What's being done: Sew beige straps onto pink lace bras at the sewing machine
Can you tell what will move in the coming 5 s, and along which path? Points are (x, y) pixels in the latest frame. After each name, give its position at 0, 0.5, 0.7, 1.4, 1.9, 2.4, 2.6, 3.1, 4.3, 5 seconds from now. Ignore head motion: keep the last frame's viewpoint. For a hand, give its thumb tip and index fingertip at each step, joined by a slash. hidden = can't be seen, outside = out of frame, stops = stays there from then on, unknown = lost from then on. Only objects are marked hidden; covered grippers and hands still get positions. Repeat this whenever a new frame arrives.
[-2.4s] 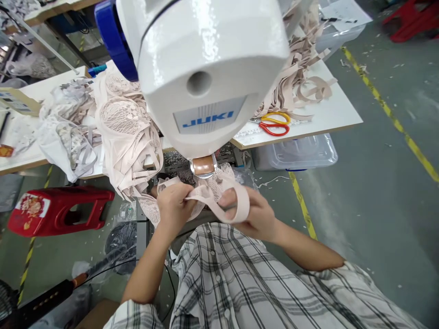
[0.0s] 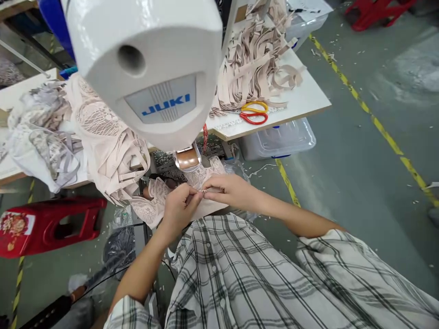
pink lace bra: (204, 190) (196, 199) (201, 193) (199, 203) (206, 182) (208, 186) (207, 187) (206, 186) (199, 174) (193, 175)
beige strap: (204, 192) (197, 197) (194, 205) (197, 194) (199, 186) (203, 177) (206, 174) (210, 175) (194, 155) (194, 157)
left hand: (199, 193)/(197, 199) (189, 201)/(196, 196) (189, 206)/(194, 205) (192, 212)/(192, 211) (196, 186)/(198, 188) (197, 182)/(198, 184) (199, 183)/(203, 184) (200, 182)/(202, 182) (175, 170)/(186, 159) (175, 168)/(186, 160)
right hand: (204, 195)/(203, 195) (201, 199)/(203, 202) (197, 214)/(199, 220) (195, 215)/(198, 222) (202, 194)/(200, 200) (204, 172)/(202, 177) (204, 174)/(203, 180) (207, 180)/(206, 187) (194, 153)/(197, 158) (199, 164)/(199, 146)

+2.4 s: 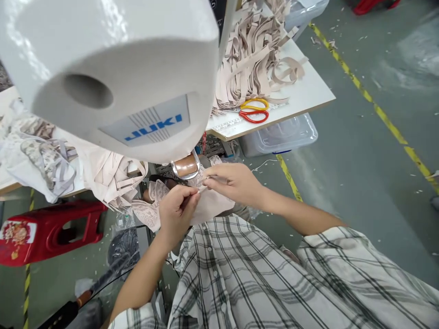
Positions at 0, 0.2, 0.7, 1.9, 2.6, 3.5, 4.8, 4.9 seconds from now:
pink lace bra: (209, 196) (208, 199) (207, 197) (199, 184) (193, 185) (206, 174) (198, 175) (197, 176)
beige strap: (203, 186) (207, 184) (211, 185) (192, 163) (193, 165) hidden hidden hidden
left hand: (197, 193)/(198, 194) (199, 195)/(203, 195) (200, 193)/(202, 193) (173, 180)/(184, 168) (173, 177)/(185, 168) (180, 177)/(186, 164) (174, 179)/(171, 170) (171, 179)/(171, 174)
right hand: (205, 182)/(203, 186) (204, 184)/(203, 190) (208, 191)/(207, 198) (193, 162)/(196, 167) (198, 172)/(197, 153) (194, 152)/(180, 146) (194, 157)/(187, 140) (197, 159)/(194, 149)

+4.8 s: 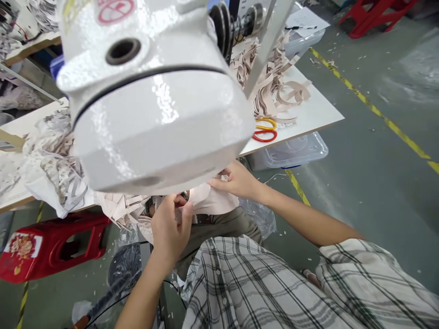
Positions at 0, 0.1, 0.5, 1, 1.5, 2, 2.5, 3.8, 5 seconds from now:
pink lace bra: (211, 199) (210, 200) (213, 237) (189, 225) (201, 224) (210, 213) (222, 217) (205, 218) (204, 215)
red and yellow scissors: (261, 130) (261, 130) (261, 130) (261, 130) (261, 130) (261, 130) (256, 141) (212, 227) (223, 226)
left hand: (187, 203)/(183, 192) (184, 203)/(183, 196) (183, 229)/(191, 232) (162, 221)/(162, 219) (179, 219)/(184, 215) (189, 206)/(192, 213) (192, 210)/(193, 209) (189, 211)/(192, 216) (179, 211)/(182, 211)
right hand: (207, 180)/(199, 163) (209, 182)/(206, 171) (203, 249)/(208, 251) (173, 213)/(175, 210) (187, 220)/(183, 209) (207, 205)/(200, 202) (265, 144)/(258, 135) (220, 238)/(211, 219) (230, 227)/(222, 217)

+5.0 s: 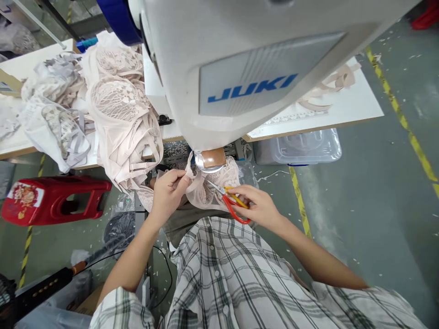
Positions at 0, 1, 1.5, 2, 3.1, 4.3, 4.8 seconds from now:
pink lace bra: (211, 185) (235, 198) (234, 168) (228, 167) (229, 165) (230, 165) (227, 163)
red and yellow scissors: (230, 198) (290, 109) stops
left hand: (186, 177)/(189, 178) (233, 181)/(226, 196) (214, 168)/(215, 160) (208, 160)/(207, 156) (208, 161)/(208, 157) (204, 161)/(204, 154) (199, 160)/(199, 155)
right hand: (234, 202)/(227, 192) (244, 179)/(222, 176) (224, 135)/(227, 135) (216, 128)/(217, 126) (217, 126)/(216, 126) (224, 128)/(223, 127) (223, 133)/(225, 131)

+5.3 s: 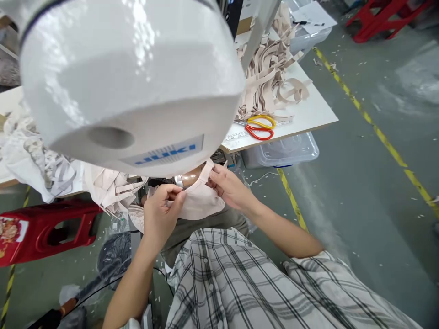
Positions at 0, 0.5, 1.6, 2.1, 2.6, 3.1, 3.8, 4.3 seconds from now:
pink lace bra: (202, 199) (208, 204) (203, 213) (228, 223) (226, 228) (223, 227) (230, 240) (213, 229)
beige strap: (205, 174) (226, 216) (181, 210) hidden hidden hidden hidden hidden
beige strap: hidden hidden hidden hidden hidden (270, 61) (226, 195) (223, 193)
left hand: (181, 193)/(180, 192) (193, 213)/(193, 216) (190, 217)/(194, 217) (234, 219)/(228, 221) (220, 206)/(209, 219) (207, 204)/(202, 215) (225, 214)/(214, 225) (201, 207)/(197, 220)
right hand: (206, 173)/(204, 175) (210, 233)/(208, 244) unknown

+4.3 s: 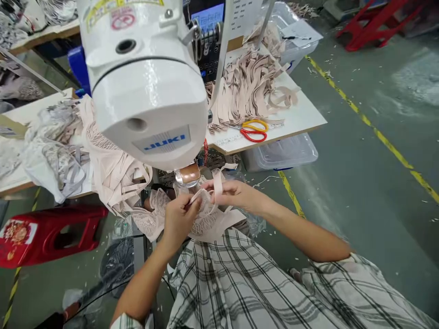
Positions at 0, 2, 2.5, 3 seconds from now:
pink lace bra: (209, 218) (196, 200) (198, 205) (202, 192)
left hand: (199, 198)/(195, 211) (185, 176)/(189, 173) (185, 175)/(189, 171) (186, 177)/(191, 174)

